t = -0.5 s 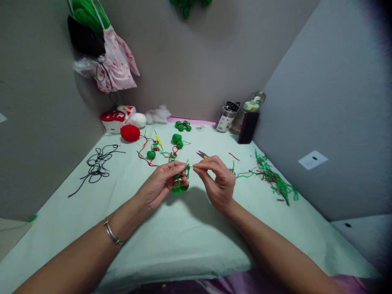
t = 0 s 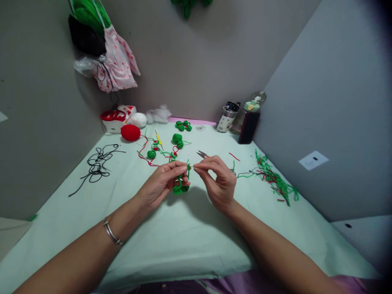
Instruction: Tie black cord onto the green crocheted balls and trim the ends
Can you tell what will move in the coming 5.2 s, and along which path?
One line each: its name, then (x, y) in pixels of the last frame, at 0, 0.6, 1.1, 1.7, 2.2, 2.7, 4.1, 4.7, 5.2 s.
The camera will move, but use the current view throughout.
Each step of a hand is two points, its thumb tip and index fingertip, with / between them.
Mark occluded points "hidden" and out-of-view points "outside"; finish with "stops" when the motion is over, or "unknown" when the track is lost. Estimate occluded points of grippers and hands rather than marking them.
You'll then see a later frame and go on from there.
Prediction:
green crocheted balls with yarn tails: (181, 184) (180, 183) (179, 183) (177, 181) (178, 186) (190, 194) (185, 168) (187, 172) (188, 172)
left hand: (189, 167)/(188, 170) (188, 167)/(186, 171) (188, 167)/(185, 170) (188, 166)/(183, 169) (194, 175)/(193, 178) (198, 186)/(190, 188) (182, 158)/(192, 164) (185, 161)/(192, 167) (185, 162)/(191, 167)
right hand: (197, 168)/(194, 167) (196, 168)/(193, 168) (196, 170)/(191, 169) (193, 168)/(193, 175) (192, 169)/(185, 169) (205, 155)/(206, 159) (210, 151)/(211, 148) (208, 153)/(209, 151) (205, 156)/(206, 155)

